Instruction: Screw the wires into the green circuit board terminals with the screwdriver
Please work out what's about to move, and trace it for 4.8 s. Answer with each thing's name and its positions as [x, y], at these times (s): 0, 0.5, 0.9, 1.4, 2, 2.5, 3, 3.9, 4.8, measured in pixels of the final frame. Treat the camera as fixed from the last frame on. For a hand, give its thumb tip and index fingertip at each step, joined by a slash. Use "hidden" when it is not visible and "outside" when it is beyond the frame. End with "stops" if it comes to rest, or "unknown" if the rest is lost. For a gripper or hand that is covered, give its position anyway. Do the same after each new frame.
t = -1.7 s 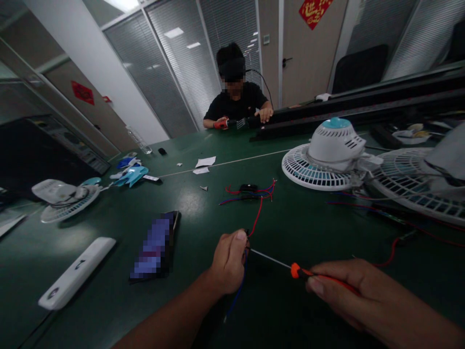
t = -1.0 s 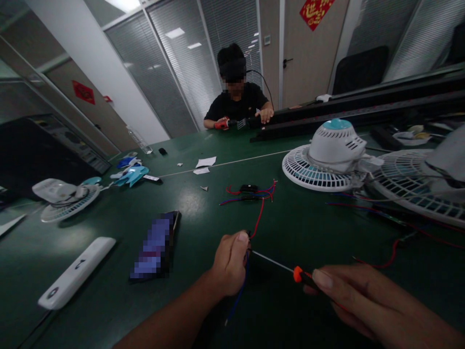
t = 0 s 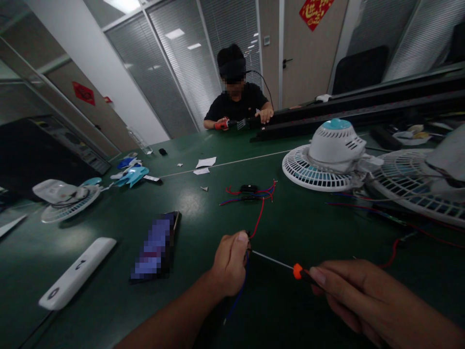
right hand: [304, 270]/[322, 309] [303, 270]/[328, 310] [303, 272]/[330, 310] [303, 272]/[330, 311] [304, 270]/[327, 309] [301, 284]/[320, 315] unknown

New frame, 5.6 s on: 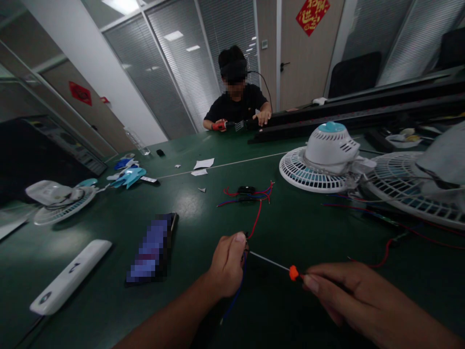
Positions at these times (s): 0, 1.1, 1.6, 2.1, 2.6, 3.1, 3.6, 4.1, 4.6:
right hand: [297, 276]/[321, 315] [300, 276]/[326, 317] [299, 275]/[327, 318] [300, 277]/[328, 321] [298, 276]/[325, 317] [301, 279]/[329, 319] [300, 279]/[327, 318] [299, 279]/[322, 316] [310, 265]/[324, 315]

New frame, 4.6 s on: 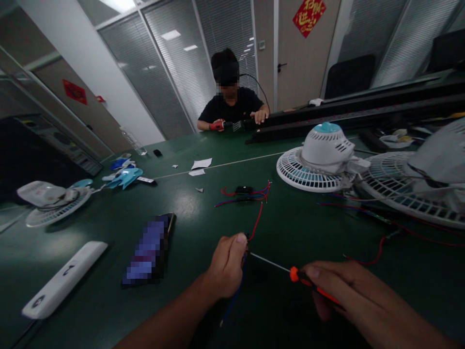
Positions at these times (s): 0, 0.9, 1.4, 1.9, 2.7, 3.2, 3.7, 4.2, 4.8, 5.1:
right hand: [306, 264]/[319, 312] [297, 275]/[308, 312] [297, 276]/[308, 311] [296, 277]/[308, 310] [296, 280]/[307, 311] [301, 270]/[299, 307] [296, 277]/[311, 319] [294, 279]/[309, 318] stops

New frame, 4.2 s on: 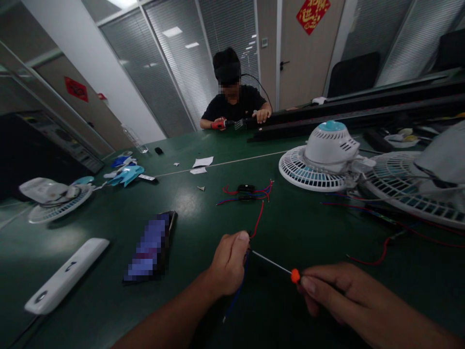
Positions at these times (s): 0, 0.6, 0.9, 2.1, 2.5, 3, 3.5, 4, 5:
right hand: [297, 279]/[312, 318] [299, 279]/[313, 318] [299, 282]/[314, 321] [298, 288]/[315, 323] [295, 291]/[317, 325] [295, 283]/[306, 308] [300, 269]/[295, 303] [292, 273]/[301, 308] [293, 282]/[310, 320]

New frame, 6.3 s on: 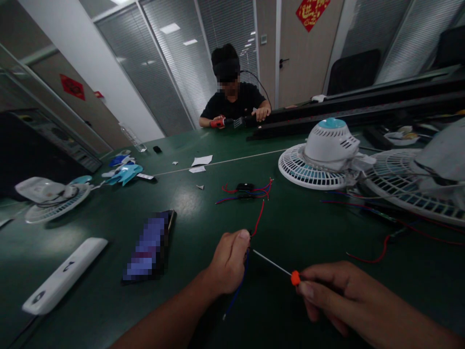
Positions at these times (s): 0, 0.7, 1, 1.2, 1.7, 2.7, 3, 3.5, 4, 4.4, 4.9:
right hand: [292, 284]/[310, 319] [292, 286]/[308, 316] [300, 272]/[297, 302] [296, 273]/[297, 311] [294, 274]/[303, 316] [294, 279]/[303, 316] [295, 281]/[304, 316] [295, 281]/[302, 313] [294, 281]/[302, 312] [296, 283]/[304, 314] [297, 281]/[302, 308]

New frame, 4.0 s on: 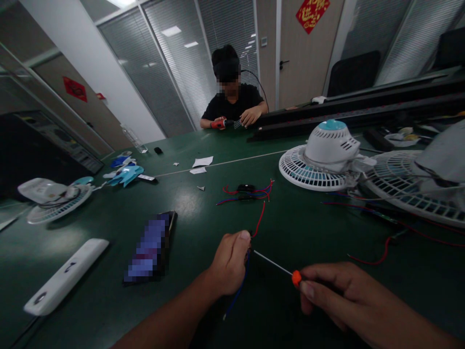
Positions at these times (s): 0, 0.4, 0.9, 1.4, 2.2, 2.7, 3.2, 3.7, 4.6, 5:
right hand: [295, 283]/[303, 314] [297, 285]/[306, 316] [298, 283]/[303, 310] [298, 274]/[302, 314] [299, 277]/[307, 315] [298, 279]/[307, 315] stops

